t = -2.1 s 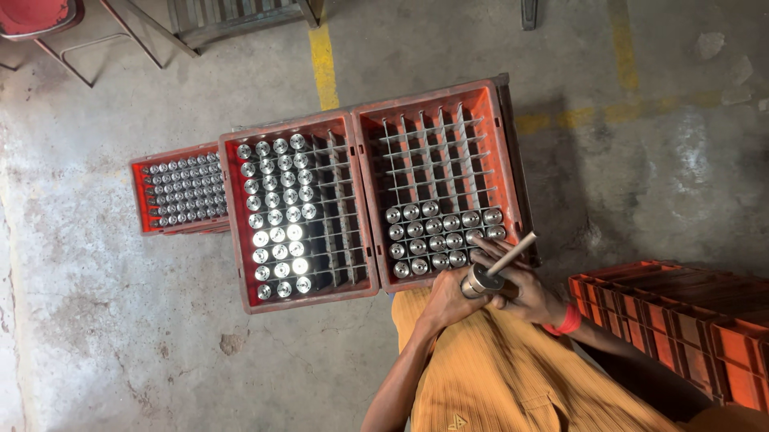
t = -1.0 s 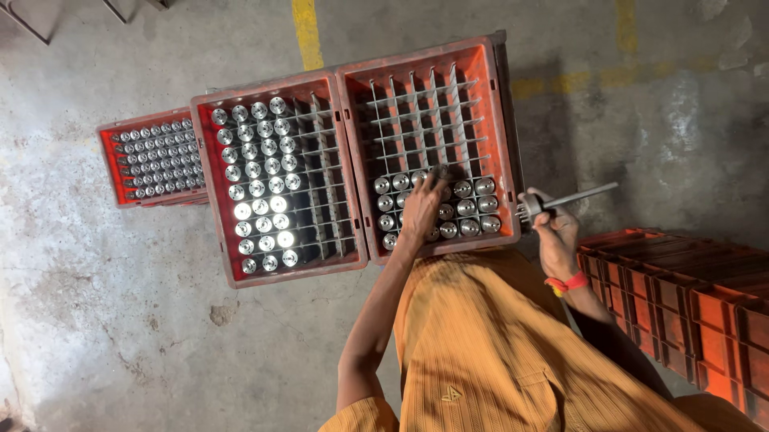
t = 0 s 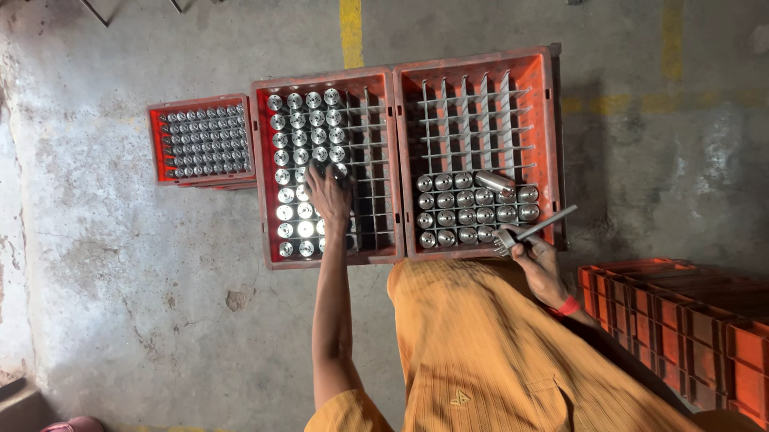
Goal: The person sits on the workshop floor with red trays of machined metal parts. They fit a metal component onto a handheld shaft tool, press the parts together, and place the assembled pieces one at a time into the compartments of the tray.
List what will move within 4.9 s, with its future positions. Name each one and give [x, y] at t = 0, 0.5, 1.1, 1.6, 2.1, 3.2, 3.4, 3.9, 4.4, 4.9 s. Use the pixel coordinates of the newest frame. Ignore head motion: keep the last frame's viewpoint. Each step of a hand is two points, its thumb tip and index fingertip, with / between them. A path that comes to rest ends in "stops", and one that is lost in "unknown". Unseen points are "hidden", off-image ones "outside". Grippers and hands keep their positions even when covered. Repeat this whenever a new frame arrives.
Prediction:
metal pin tool with long shaft: [523, 234] [513, 238] [513, 258] [551, 247] [571, 237] [563, 218] [562, 232] [533, 248] [513, 235] [549, 238]
shiny steel cylinder: [339, 172] [395, 223] [488, 264] [516, 264] [421, 164] stops
shiny steel cylinder: [338, 154] [338, 154] [338, 154] [338, 154] [338, 154] [338, 154] [338, 152] [380, 200] [483, 252] [513, 254]
left hand: [355, 169]/[329, 159] [404, 210]/[398, 209] [503, 275]/[497, 253] [528, 285]/[515, 259] [408, 183]/[420, 156] [353, 159]/[331, 147] [354, 147]/[332, 135] [401, 196]/[399, 200] [499, 266]/[484, 246] [527, 275]/[515, 245]
right hand: [510, 246]/[503, 227] [500, 252]/[496, 227] [503, 289]/[489, 249] [551, 232]/[532, 239] [588, 216]/[562, 221] [572, 193]/[553, 199] [570, 209]/[553, 213] [535, 227]/[526, 230] [510, 208]/[496, 219] [551, 216]/[532, 225]

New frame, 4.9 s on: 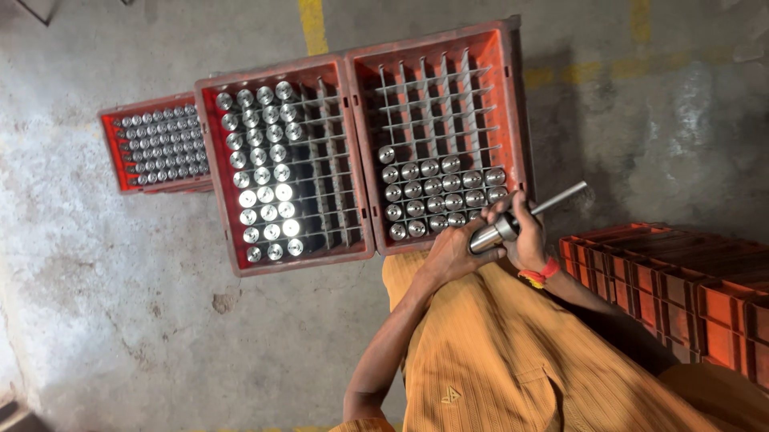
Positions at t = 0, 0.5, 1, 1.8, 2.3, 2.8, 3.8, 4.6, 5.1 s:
metal pin tool with long shaft: [523, 217] [562, 213] [524, 233] [498, 233] [505, 245] [569, 217] [525, 242] [489, 219] [503, 228]
shiny steel cylinder: [485, 239] [472, 162] stops
shiny steel cylinder: [293, 131] [293, 131] [296, 132] [421, 238] [478, 259] [477, 186] [493, 157] stops
shiny steel cylinder: [288, 112] [288, 112] [288, 112] [288, 112] [288, 112] [288, 112] [292, 110] [447, 249] [475, 246]
left hand: [503, 256]/[491, 227] [452, 192]/[468, 165] [313, 127]/[285, 114] [448, 236]/[439, 232] [496, 265]/[477, 258] [487, 202]/[470, 171] [314, 107]/[284, 91] [469, 256]/[459, 244] [495, 260]/[485, 243]
right hand: [522, 195]/[505, 206] [576, 192]/[555, 200] [536, 202]/[517, 218] [484, 218]/[473, 234] [483, 237]/[472, 249] [587, 190]/[565, 195] [527, 221]/[518, 227] [481, 200]/[474, 212] [484, 228]/[476, 231]

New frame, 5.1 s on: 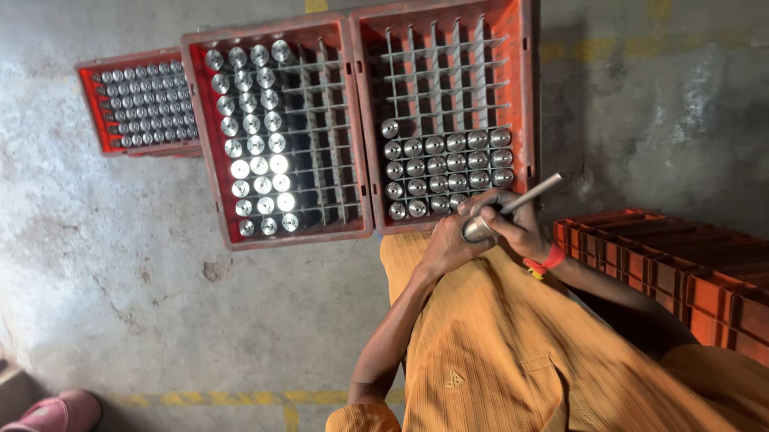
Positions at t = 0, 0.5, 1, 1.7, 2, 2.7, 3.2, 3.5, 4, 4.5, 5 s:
metal pin tool with long shaft: [505, 211] [553, 198] [555, 217] [511, 240] [498, 218] [496, 202] [543, 205] [548, 214] [494, 210] [482, 206] [494, 214]
shiny steel cylinder: [476, 229] [455, 185] [411, 126] stops
shiny steel cylinder: [281, 50] [281, 50] [281, 50] [284, 59] [374, 171] [465, 225] [433, 122] stops
shiny steel cylinder: [286, 202] [286, 202] [286, 202] [286, 202] [286, 202] [286, 202] [286, 202] [286, 202] [288, 205] [402, 215] [470, 232]
left hand: [493, 242]/[484, 224] [468, 205]/[450, 173] [372, 131]/[376, 119] [304, 70]/[274, 49] [403, 170]/[401, 172] [482, 237]/[468, 216] [418, 153]/[433, 128] [380, 200]/[373, 185] [308, 204]/[287, 204] [426, 209]/[418, 203] [485, 244]/[472, 227]
right hand: [485, 210]/[477, 213] [571, 173]/[551, 181] [572, 193]/[553, 200] [508, 222]/[494, 229] [487, 204]/[479, 208] [478, 187]/[474, 181] [532, 186]/[532, 177] [546, 191]/[534, 186] [486, 197]/[480, 207] [465, 188]/[460, 182] [472, 198]/[467, 193]

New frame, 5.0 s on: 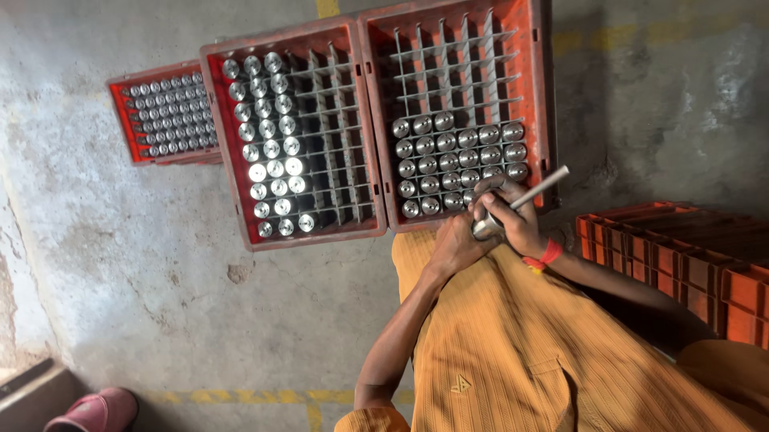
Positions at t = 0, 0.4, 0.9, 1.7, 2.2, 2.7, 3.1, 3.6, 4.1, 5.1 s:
metal pin tool with long shaft: [509, 210] [597, 175] [572, 203] [519, 208] [514, 217] [553, 192] [598, 185] [560, 205] [520, 204] [524, 207]
shiny steel cylinder: [484, 228] [465, 125] [464, 117] stops
shiny steel cylinder: [306, 222] [306, 222] [306, 222] [303, 212] [483, 233] [515, 209] [486, 116] stops
shiny steel cylinder: [297, 185] [297, 185] [297, 185] [297, 185] [297, 185] [297, 185] [297, 185] [300, 182] [298, 193] [499, 228]
left hand: [502, 240]/[489, 223] [467, 142]/[465, 109] [364, 216]/[352, 189] [325, 196]/[310, 192] [497, 244]/[487, 223] [523, 229]/[512, 205] [461, 138]/[484, 104] [323, 170]/[299, 160] [317, 187]/[290, 186] [513, 245]/[500, 234]
right hand: [486, 194]/[481, 189] [589, 154]/[590, 144] [557, 184]/[557, 175] [499, 196]/[494, 184] [492, 200]/[487, 193] [540, 171]/[534, 164] [589, 162]/[591, 153] [545, 186]/[545, 178] [502, 189]/[498, 180] [501, 198]/[493, 193]

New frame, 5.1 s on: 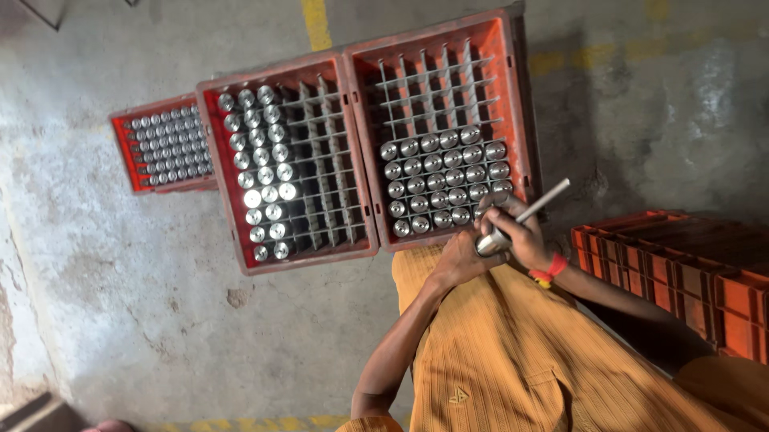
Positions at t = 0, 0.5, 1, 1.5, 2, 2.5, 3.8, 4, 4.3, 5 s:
metal pin tool with long shaft: [514, 222] [577, 211] [543, 226] [515, 219] [502, 220] [498, 222] [524, 216] [527, 222] [505, 216] [546, 203]
shiny steel cylinder: [489, 244] [492, 131] stops
shiny steel cylinder: [287, 191] [287, 191] [287, 191] [291, 193] [391, 224] [475, 238] [385, 130] stops
shiny steel cylinder: [284, 172] [284, 172] [284, 172] [284, 172] [284, 172] [284, 172] [290, 169] [273, 191] [388, 215] [476, 225]
left hand: [506, 260]/[493, 249] [488, 146]/[488, 112] [369, 182]/[358, 170] [310, 185]/[289, 189] [416, 209]/[407, 212] [490, 248]/[479, 232] [311, 165]/[288, 163] [296, 193]/[278, 183] [419, 201]/[417, 199] [490, 232]/[471, 209]
right hand: [491, 214]/[483, 209] [567, 191]/[569, 182] [527, 210]/[523, 203] [498, 208]/[492, 200] [484, 207]/[479, 199] [479, 209]/[476, 204] [507, 204]/[506, 195] [509, 208]/[507, 200] [486, 202]/[482, 194] [531, 184]/[529, 177]

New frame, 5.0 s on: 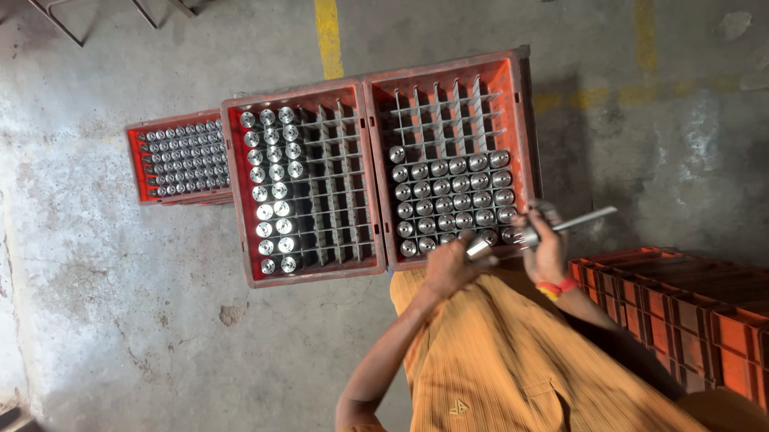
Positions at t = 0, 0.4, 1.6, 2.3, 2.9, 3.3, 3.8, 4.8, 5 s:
metal pin tool with long shaft: [547, 232] [559, 241] [522, 242] [522, 216] [639, 190] [588, 231] [552, 217] [479, 191] [482, 201]
shiny steel cylinder: [481, 248] [405, 131] [394, 136] stops
shiny steel cylinder: [296, 169] [296, 169] [379, 227] [511, 241] [399, 127] [389, 118] stops
shiny steel cylinder: [293, 151] [293, 151] [293, 151] [293, 151] [293, 151] [293, 151] [305, 149] [447, 231] [459, 231]
left hand: [492, 258]/[473, 234] [394, 150]/[395, 108] [392, 213]/[398, 214] [525, 248]/[501, 225] [393, 133]/[372, 102] [374, 127]/[368, 108] [326, 146]/[302, 132] [464, 231]/[451, 217] [465, 236]/[460, 213]
right hand: [533, 213]/[531, 206] [546, 222]/[546, 213] [508, 229]/[506, 222] [500, 210]/[492, 204] [633, 168]/[628, 163] [583, 209]/[579, 204] [547, 195]/[540, 191] [464, 174]/[455, 173] [471, 181]/[462, 181]

